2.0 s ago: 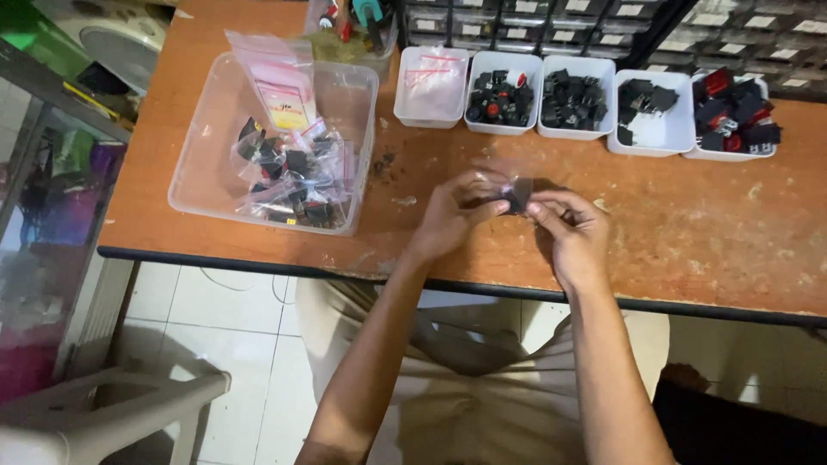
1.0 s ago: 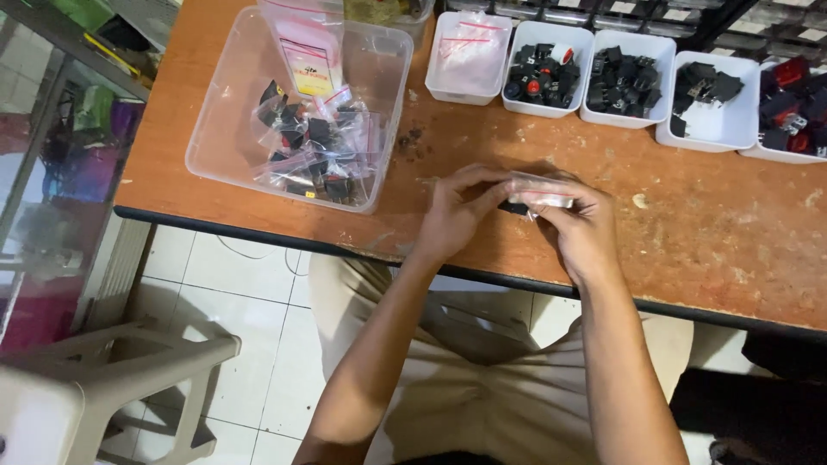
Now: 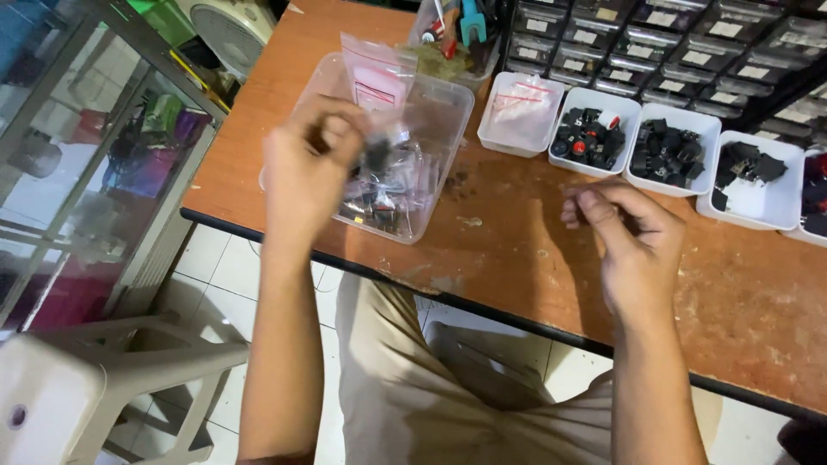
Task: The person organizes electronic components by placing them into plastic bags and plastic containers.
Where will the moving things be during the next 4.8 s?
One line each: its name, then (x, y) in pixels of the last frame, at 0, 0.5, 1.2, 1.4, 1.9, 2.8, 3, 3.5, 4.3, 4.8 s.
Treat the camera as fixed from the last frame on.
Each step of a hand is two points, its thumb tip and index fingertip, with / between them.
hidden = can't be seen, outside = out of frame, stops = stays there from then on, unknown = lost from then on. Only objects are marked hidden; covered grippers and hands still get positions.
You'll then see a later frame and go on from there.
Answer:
small zip bag packed with a black switch: (379, 149) (343, 149) stops
small clear zip bag with red seal: hidden hidden hidden hidden (599, 159) (587, 216) (579, 220) (572, 202) (557, 222) (554, 221)
left hand: (347, 134)/(366, 122) (308, 118)/(303, 109) (525, 163)/(529, 155) (537, 154)/(542, 145) (583, 175)/(592, 162) (578, 229)/(591, 182) (574, 228)/(593, 185) (545, 189)/(552, 167) (567, 205)/(564, 202) (553, 189)/(554, 191)
right hand: (583, 194)/(573, 199) (594, 195)/(587, 197) (629, 165)/(627, 162) (634, 172)/(631, 171) (596, 192)/(608, 163) (583, 202)/(591, 178) (595, 193)/(598, 181) (600, 193)/(600, 181) (569, 225)/(568, 207) (571, 211)/(566, 212)

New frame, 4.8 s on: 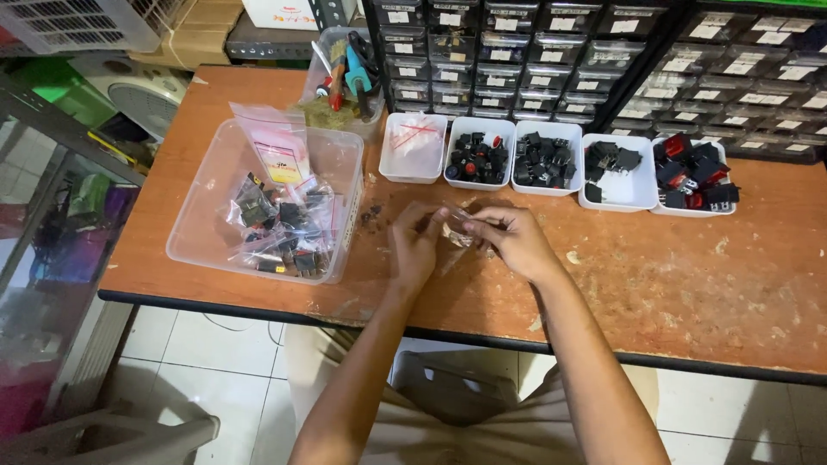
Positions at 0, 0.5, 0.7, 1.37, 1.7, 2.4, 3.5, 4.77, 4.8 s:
small clear zip bag with red seal: (455, 236) (461, 250) (455, 243) (444, 213) (456, 217) (460, 214) (461, 224) (457, 231) (457, 231)
left hand: (447, 209)/(449, 210) (465, 226)/(464, 221) (461, 216)/(459, 212) (470, 220)/(466, 213) (464, 224)/(460, 225) (458, 215)/(453, 221) (443, 206)/(447, 189) (458, 211)/(456, 207) (458, 210)/(456, 207)
right hand: (468, 225)/(463, 226) (472, 225)/(468, 222) (471, 222)/(467, 216) (464, 226)/(466, 218) (466, 230)/(473, 222) (462, 219)/(469, 218) (471, 226)/(473, 225) (452, 247)/(449, 243) (451, 247)/(449, 244)

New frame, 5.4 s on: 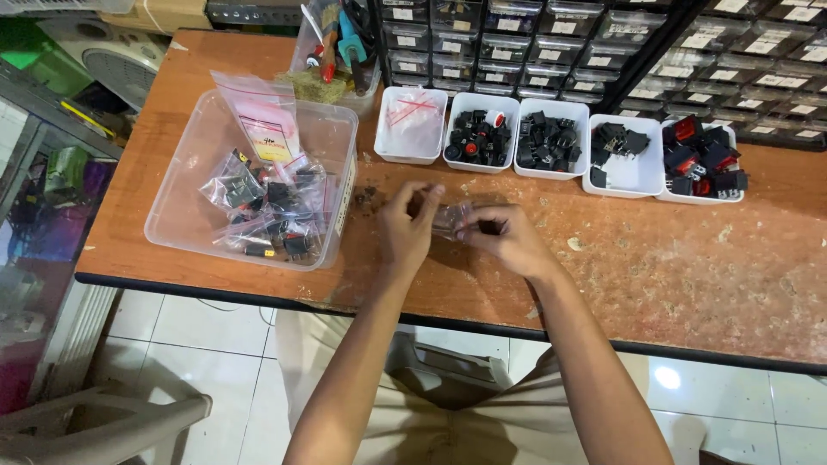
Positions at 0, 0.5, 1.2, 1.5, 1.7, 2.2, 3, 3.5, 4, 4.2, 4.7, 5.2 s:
small clear zip bag with red seal: (451, 220) (472, 202) (464, 199) (464, 198) (464, 196) (463, 196) (473, 207) (472, 207) (469, 216) (469, 219) (465, 218) (495, 207)
black rocker switch: hidden hidden (623, 136) (624, 134) (636, 141) (540, 184) (490, 201) (490, 199) (468, 204) (473, 202) (465, 210) (486, 223)
left hand: (439, 184)/(435, 191) (480, 226)/(467, 171) (478, 211)/(453, 183) (478, 212)/(453, 183) (478, 213)/(453, 176) (479, 211)/(452, 166) (488, 223)/(478, 180) (488, 225)/(475, 180) (472, 211)/(467, 177) (475, 210)/(470, 185) (477, 215)/(472, 192) (478, 226)/(477, 211)
right hand: (458, 238)/(455, 235) (485, 210)/(478, 216) (608, 132)/(616, 115) (609, 140)/(622, 125) (628, 142)/(630, 119) (544, 193)/(564, 168) (496, 203)/(507, 192) (493, 206)/(501, 195) (482, 229)/(487, 200) (488, 221)/(493, 202) (473, 236)/(475, 218) (506, 205)/(518, 184)

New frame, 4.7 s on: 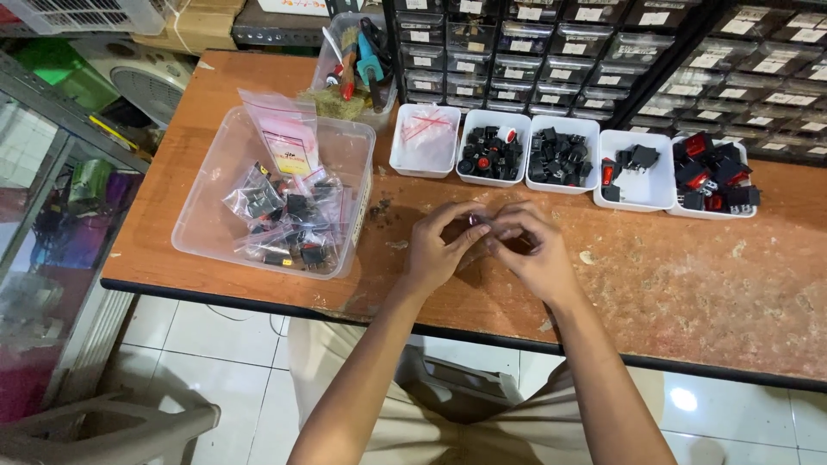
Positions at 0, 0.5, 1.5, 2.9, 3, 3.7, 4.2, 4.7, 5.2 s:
small clear zip bag with red seal: (478, 229) (508, 218) (484, 192) (480, 225) (482, 226) (491, 231) (496, 227) (499, 221) (495, 228)
black rocker switch: (478, 221) (499, 234) (485, 216) (481, 244) (481, 246) (483, 247) (493, 240) (494, 231) (492, 241)
left hand: (490, 226)/(485, 203) (491, 237)/(490, 222) (484, 225)/(482, 210) (491, 230)/(484, 223) (490, 225)/(484, 221) (485, 230)/(482, 221) (483, 221)/(482, 210) (482, 232)/(475, 206) (492, 232)/(485, 222)
right hand: (486, 247)/(488, 229) (518, 217)/(530, 196) (495, 240)/(501, 209) (483, 242)/(484, 224) (486, 241)/(487, 233) (481, 235)/(483, 226) (498, 225)/(499, 219) (509, 210)/(510, 201) (489, 229)/(491, 221)

